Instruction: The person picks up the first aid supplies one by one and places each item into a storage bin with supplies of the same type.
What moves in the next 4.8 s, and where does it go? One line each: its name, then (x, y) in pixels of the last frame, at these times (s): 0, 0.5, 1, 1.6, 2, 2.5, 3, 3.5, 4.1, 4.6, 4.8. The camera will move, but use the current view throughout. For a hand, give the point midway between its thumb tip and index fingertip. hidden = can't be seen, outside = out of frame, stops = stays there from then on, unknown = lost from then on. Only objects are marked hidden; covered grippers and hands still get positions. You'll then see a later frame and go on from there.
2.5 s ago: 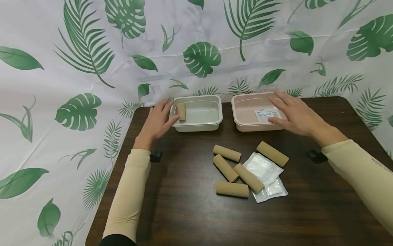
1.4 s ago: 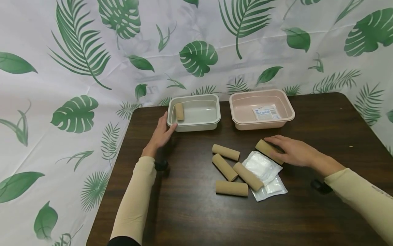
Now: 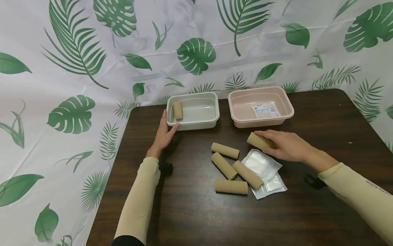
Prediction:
brown bandage roll: (262, 143) (236, 131) (217, 119) (203, 116) (202, 115) (202, 117) (197, 107) stops
right hand: (261, 141) (235, 130) (215, 118) (203, 117) (204, 117) (206, 113) (215, 118) (237, 136) (245, 166) (246, 172) (246, 172)

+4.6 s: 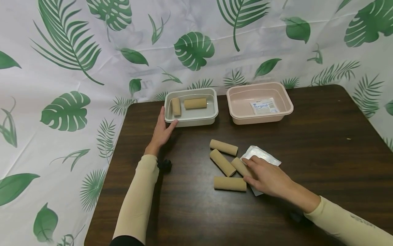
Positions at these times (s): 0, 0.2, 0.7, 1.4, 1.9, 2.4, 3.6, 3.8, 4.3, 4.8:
brown bandage roll: (246, 172) (246, 172) (246, 172) (247, 169) (247, 162) (246, 158) (232, 137) (226, 131) (206, 119) (201, 114)
right hand: (245, 169) (245, 169) (246, 169) (248, 166) (248, 160) (248, 158) (235, 137) (229, 130) (210, 119) (204, 114)

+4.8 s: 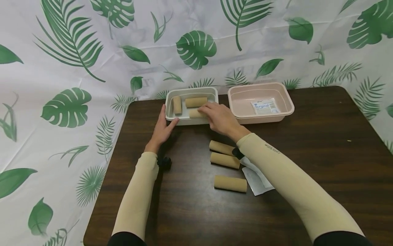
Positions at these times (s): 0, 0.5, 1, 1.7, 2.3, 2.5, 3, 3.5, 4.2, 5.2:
brown bandage roll: (230, 184) (230, 184) (230, 184) (230, 184) (230, 184) (230, 183) (231, 182) (231, 182) (230, 182) (225, 161)
right hand: (205, 113) (207, 111) (214, 113) (226, 141) (231, 175) (231, 182) (233, 185) (233, 184) (232, 184) (228, 163)

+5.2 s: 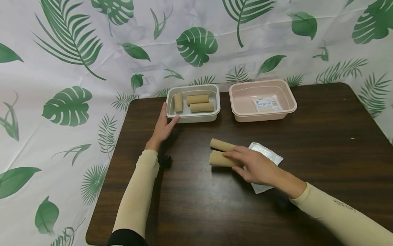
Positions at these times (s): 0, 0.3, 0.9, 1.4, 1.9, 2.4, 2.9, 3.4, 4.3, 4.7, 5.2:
brown bandage roll: (226, 160) (224, 146) (213, 126) (203, 114) (202, 111) (201, 109) (202, 113) stops
right hand: (229, 162) (227, 147) (217, 126) (209, 115) (206, 109) (207, 107) (211, 111) (218, 132) (229, 160) (229, 160) (228, 163)

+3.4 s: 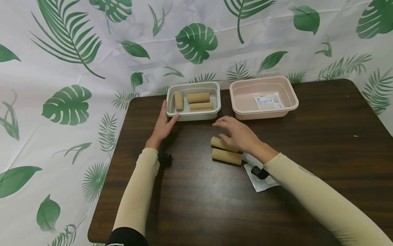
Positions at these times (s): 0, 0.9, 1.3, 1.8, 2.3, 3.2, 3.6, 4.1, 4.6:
brown bandage roll: (227, 157) (227, 156) (226, 157) (226, 159) (225, 159) (220, 156) (216, 148) (212, 125) (208, 107)
right hand: (218, 131) (229, 158) (229, 159) (229, 161) (229, 161) (224, 158) (220, 149) (216, 127) (213, 108)

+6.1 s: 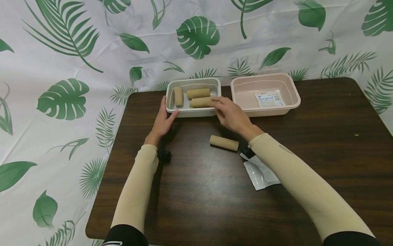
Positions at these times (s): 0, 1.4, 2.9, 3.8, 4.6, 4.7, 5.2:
brown bandage roll: (224, 143) (224, 142) (216, 135) (208, 101) (204, 95) stops
right hand: (214, 108) (226, 144) (220, 136) (213, 103) (209, 96) stops

